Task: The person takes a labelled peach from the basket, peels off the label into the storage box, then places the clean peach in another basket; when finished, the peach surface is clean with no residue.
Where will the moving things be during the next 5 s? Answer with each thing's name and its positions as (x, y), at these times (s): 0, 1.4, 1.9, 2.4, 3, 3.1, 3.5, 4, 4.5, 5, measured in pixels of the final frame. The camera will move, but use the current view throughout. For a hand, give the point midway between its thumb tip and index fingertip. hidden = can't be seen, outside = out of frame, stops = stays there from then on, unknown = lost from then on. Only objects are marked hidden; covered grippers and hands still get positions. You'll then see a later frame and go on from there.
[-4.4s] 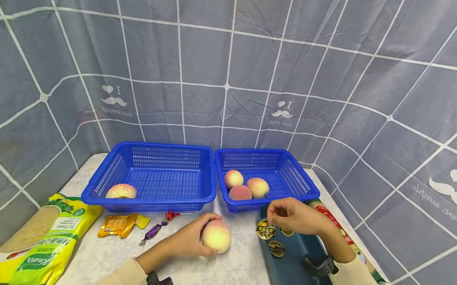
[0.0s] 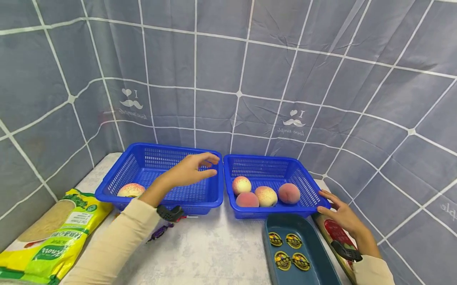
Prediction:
pale yellow peach with red speckles: (131, 192) (131, 192) (131, 192) (137, 190) (197, 194) (208, 211) (228, 261) (228, 252) stops
round black and gold label: hidden hidden hidden (135, 196) (196, 202) (207, 220) (229, 268) (228, 250) (234, 249) (235, 247)
left hand: (214, 167) (106, 191) (106, 192) (107, 191) (106, 190) (106, 189) (106, 189) (144, 199) (230, 249) (231, 251)
right hand: (318, 200) (178, 167) (131, 192) (134, 192) (193, 195) (204, 212) (223, 257) (230, 244) (235, 244) (235, 241)

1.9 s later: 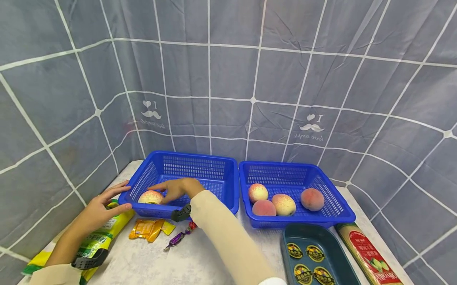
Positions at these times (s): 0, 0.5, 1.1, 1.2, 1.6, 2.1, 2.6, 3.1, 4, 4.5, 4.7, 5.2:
pale yellow peach with red speckles: (151, 199) (155, 196) (211, 200) (222, 218) (243, 270) (242, 261) (245, 261) (246, 260) (244, 255) stops
round black and gold label: hidden (153, 202) (210, 208) (221, 227) (244, 278) (243, 259) (249, 258) (249, 256) (290, 256) outside stops
left hand: (127, 197) (128, 197) (128, 195) (127, 195) (127, 194) (161, 205) (245, 258) (246, 260) (244, 255) stops
right hand: (150, 197) (152, 197) (207, 201) (218, 219) (238, 266) (245, 252) (250, 253) (251, 250) (288, 251) outside outside (321, 217)

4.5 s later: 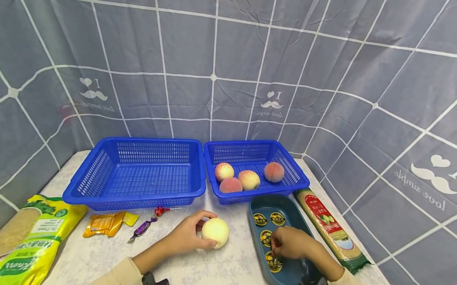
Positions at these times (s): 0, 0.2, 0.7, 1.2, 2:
right hand: (272, 255) (272, 257) (283, 189) (297, 178) unknown

